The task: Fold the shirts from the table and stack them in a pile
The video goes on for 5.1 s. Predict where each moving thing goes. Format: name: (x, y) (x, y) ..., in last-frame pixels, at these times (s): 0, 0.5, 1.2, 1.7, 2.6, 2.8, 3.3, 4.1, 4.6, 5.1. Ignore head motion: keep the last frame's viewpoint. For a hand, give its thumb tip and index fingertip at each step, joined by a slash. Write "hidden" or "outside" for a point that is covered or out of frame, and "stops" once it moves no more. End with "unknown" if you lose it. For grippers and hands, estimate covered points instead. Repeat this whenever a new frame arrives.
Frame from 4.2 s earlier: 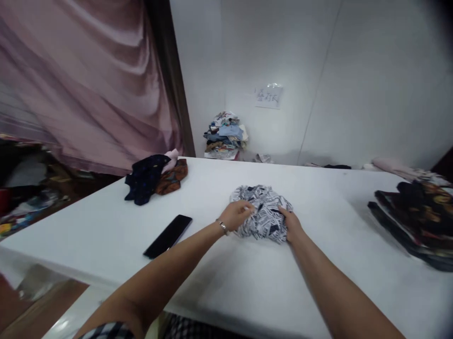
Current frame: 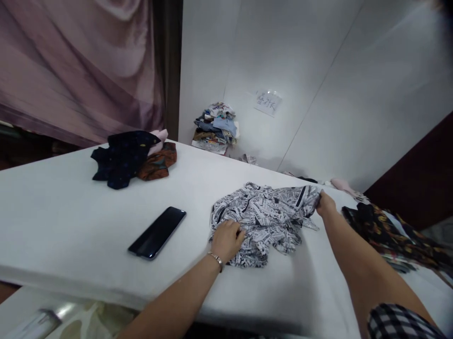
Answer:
black-and-white newspaper-print shirt: (260, 218) (258, 224) (253, 230) (271, 204) (301, 166) (267, 199) (264, 215) (265, 216) (264, 217) (261, 212)
left hand: (244, 230)/(239, 235) (242, 240)/(240, 240) (235, 204)/(231, 203) (241, 139)/(237, 138) (270, 82)/(267, 78) (253, 130)/(249, 126) (243, 208)/(243, 204) (219, 214)/(217, 219) (250, 245)/(243, 223) (233, 221)/(233, 225)
right hand: (320, 186)/(317, 189) (311, 216)/(309, 213) (287, 205)/(291, 203) (322, 167)/(322, 173) (366, 147)/(391, 128) (310, 160)/(319, 150) (297, 226)/(290, 225) (323, 252)/(315, 245) (324, 227)/(327, 224) (298, 222)/(294, 205)

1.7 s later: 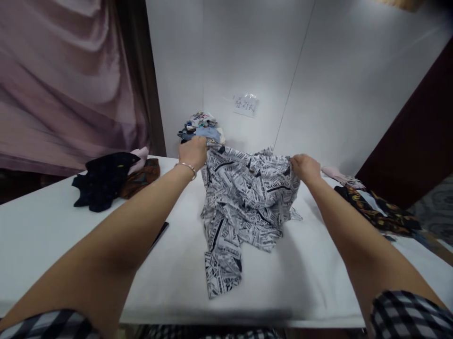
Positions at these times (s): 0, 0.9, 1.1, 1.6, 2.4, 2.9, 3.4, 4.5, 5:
black-and-white newspaper-print shirt: (246, 202) (258, 163) (246, 197) (246, 213) (246, 214) (247, 215) (239, 211) (244, 221) (250, 223)
left hand: (206, 147)/(204, 146) (207, 96)/(206, 92) (221, 136)/(219, 132) (223, 211)/(225, 206) (200, 220)/(200, 225) (231, 244)/(225, 224) (213, 224)/(214, 228) (225, 232)/(227, 227) (213, 197)/(206, 195)
right hand: (290, 160)/(292, 165) (311, 137)/(328, 117) (281, 154)/(289, 144) (278, 218)/(273, 219) (304, 239)/(298, 234) (306, 216)/(310, 212) (274, 214)/(272, 199) (295, 195)/(293, 195) (293, 197)/(290, 193)

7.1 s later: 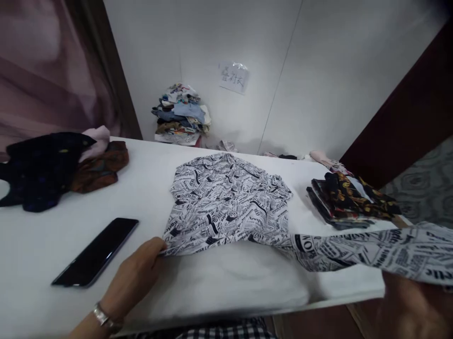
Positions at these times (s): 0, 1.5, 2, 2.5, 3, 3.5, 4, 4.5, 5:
black-and-white newspaper-print shirt: (232, 207) (221, 189) (234, 207) (238, 209) (240, 206) (235, 209) (231, 208) (231, 205) (228, 204)

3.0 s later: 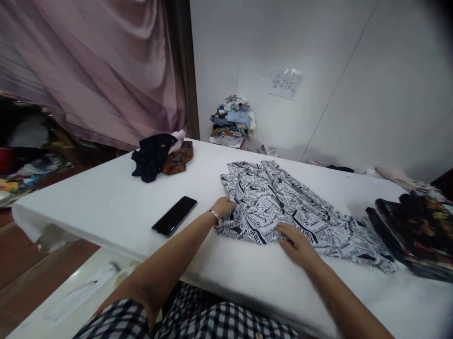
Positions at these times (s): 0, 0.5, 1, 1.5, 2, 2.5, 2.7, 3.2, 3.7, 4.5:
black-and-white newspaper-print shirt: (280, 207) (275, 209) (271, 207) (271, 204) (267, 203) (270, 206) (271, 203) (271, 205) (278, 208) (270, 201)
left hand: (238, 205)/(235, 207) (207, 188)/(208, 192) (228, 223)/(227, 216) (229, 203)/(225, 205) (235, 203)/(235, 201) (247, 200)/(246, 198) (244, 194)/(241, 197) (241, 188)/(240, 190) (289, 183)/(297, 183) (270, 147)/(268, 147)
right hand: (281, 239)/(275, 231) (281, 240)/(276, 234) (285, 234)/(278, 231) (276, 211)/(272, 211) (305, 205)/(300, 204) (322, 216)/(320, 218) (332, 202)/(328, 203) (324, 216)/(317, 211) (323, 225)/(318, 223) (325, 225)/(323, 220)

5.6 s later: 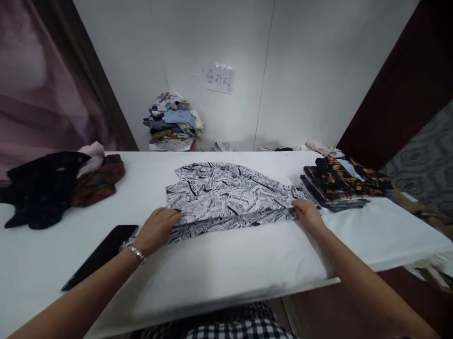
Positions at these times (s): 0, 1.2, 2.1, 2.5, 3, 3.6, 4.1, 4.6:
black-and-white newspaper-print shirt: (230, 200) (226, 202) (228, 198) (229, 213) (220, 219) (213, 227) (211, 227) (222, 222)
left hand: (170, 222)/(185, 218) (161, 239)/(180, 227) (169, 225)/(183, 223) (160, 248)/(174, 248) (169, 210)/(169, 207) (165, 187)/(163, 187) (190, 195)/(191, 188) (192, 181)/(190, 178)
right hand: (297, 206)/(289, 205) (293, 219)/(280, 207) (296, 210)/(284, 205) (308, 229)/(293, 221) (286, 208)/(279, 204) (234, 170)/(233, 173) (225, 168)/(225, 169) unknown

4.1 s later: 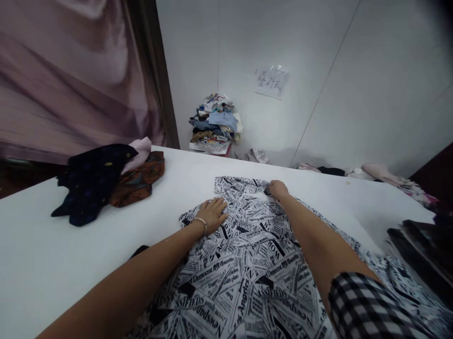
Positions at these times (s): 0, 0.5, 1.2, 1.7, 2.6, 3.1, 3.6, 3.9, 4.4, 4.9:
black-and-white newspaper-print shirt: (244, 264) (259, 261) (269, 278) (275, 289) (297, 310) (272, 272) (272, 285) (274, 285) (281, 278) (282, 278)
left hand: (226, 215)/(227, 205) (230, 197)/(227, 190) (222, 210)/(221, 209) (209, 254)/(213, 256) (246, 285)/(249, 266) (245, 279)/(249, 269) (223, 262)/(231, 261) (224, 281)/(229, 275) (278, 230)/(266, 217) (223, 213)/(232, 211)

